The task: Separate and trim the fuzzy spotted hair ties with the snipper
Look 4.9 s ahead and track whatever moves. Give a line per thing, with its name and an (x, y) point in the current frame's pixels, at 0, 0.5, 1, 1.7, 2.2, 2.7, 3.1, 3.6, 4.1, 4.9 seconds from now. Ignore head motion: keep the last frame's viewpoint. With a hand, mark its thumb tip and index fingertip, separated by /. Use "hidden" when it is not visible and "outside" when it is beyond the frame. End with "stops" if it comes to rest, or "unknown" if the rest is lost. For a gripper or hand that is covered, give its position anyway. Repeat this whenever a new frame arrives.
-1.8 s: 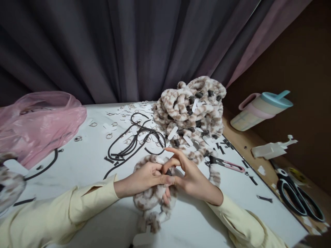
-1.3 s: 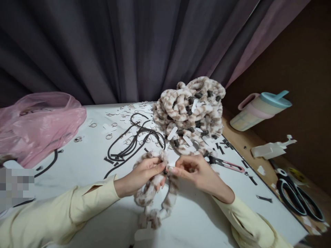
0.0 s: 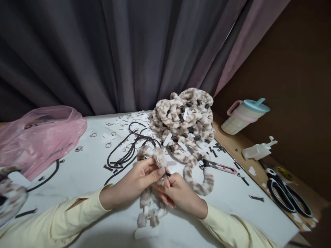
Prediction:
pink thread snipper: (220, 167) (220, 167) (220, 167) (220, 167) (220, 167) (220, 167) (220, 167) (220, 167) (220, 167) (245, 178)
left hand: (168, 169)/(164, 173) (163, 165)/(161, 177) (165, 166)/(162, 176) (164, 166)/(162, 175) (165, 170)/(162, 175) (161, 166)/(161, 172) (165, 169)/(163, 175) (163, 164)/(161, 176) (162, 163)/(159, 174) (160, 165)/(157, 175)
right hand: (152, 180)/(166, 199) (167, 174)/(171, 177) (163, 177)/(168, 187) (160, 173)/(164, 180) (159, 175)/(166, 179) (161, 172)/(164, 174) (160, 172)/(166, 175) (166, 175)/(165, 181) unknown

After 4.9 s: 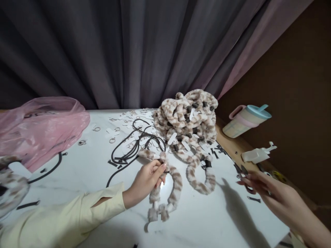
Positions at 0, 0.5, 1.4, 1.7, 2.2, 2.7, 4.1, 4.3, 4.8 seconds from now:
pink thread snipper: (248, 179) (170, 176) (165, 171) (165, 170) stops
left hand: (167, 163)/(163, 172) (158, 156)/(155, 165) (158, 155)/(155, 163) (159, 155)/(155, 164) (159, 154)/(155, 164) (159, 154)/(155, 164) (160, 155)/(155, 164) (160, 155)/(155, 165) (158, 153)/(155, 164)
right hand: (242, 178)/(240, 184) (165, 179)/(173, 191) (161, 167)/(161, 180) (162, 167)/(161, 178) (163, 167)/(160, 178) (163, 168)/(162, 179) (162, 168)/(163, 181) (163, 168)/(160, 179) (164, 169)/(160, 180)

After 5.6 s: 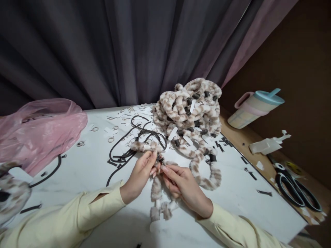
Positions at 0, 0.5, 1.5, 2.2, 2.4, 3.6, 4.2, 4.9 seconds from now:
left hand: (159, 152)/(154, 163) (157, 150)/(154, 161) (158, 151)/(154, 162) (160, 153)/(156, 163) (158, 150)/(154, 161) (160, 150)/(154, 157) (160, 150)/(159, 155) (161, 151)/(158, 157)

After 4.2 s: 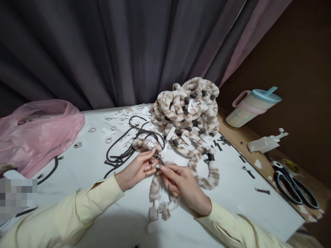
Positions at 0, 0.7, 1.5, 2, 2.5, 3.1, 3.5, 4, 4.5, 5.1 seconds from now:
pink thread snipper: (162, 164) (161, 163) (162, 163) (162, 162) (230, 155) (230, 168) (230, 168) (230, 168) hidden hidden
white glue bottle: (264, 144) (264, 144) (264, 144) (264, 144) (264, 144) (264, 144) (265, 144) (267, 144) (177, 171) (164, 170)
left hand: (158, 150)/(157, 155) (159, 151)/(156, 157) (160, 154)/(156, 160) (159, 152)/(155, 159) (161, 151)/(157, 160) (162, 153)/(159, 162) (162, 154)/(160, 162) (162, 154)/(160, 162) (164, 155)/(161, 165) (164, 155)/(160, 165)
right hand: (161, 165)/(166, 180) (161, 166)/(166, 179) (161, 167)/(165, 179) (163, 165)/(167, 178) (226, 158)/(231, 165) (237, 158)/(241, 163) unknown

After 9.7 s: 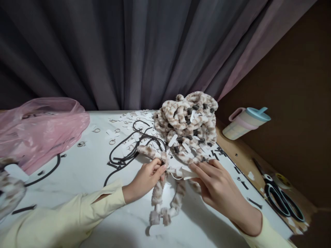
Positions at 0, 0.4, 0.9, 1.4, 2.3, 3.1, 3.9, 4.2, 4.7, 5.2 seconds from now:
fuzzy spotted hair ties: (158, 188) (158, 187) (157, 188) (158, 188) (164, 193) (163, 188) (159, 191) stops
white glue bottle: (188, 172) (187, 171) (186, 173) (186, 174) (309, 191) (215, 163) (182, 168) stops
left hand: (167, 165)/(161, 172) (167, 164)/(162, 172) (167, 164)/(161, 172) (167, 165)/(161, 172) (170, 168)/(163, 174) (170, 167)/(162, 173) (166, 164)/(163, 168) stops
right hand: (199, 175)/(188, 171) (198, 174)/(188, 170) (198, 175)/(188, 171) (198, 176)/(188, 172) (308, 195)/(283, 182) (227, 171)/(219, 162) (201, 174)/(185, 165) stops

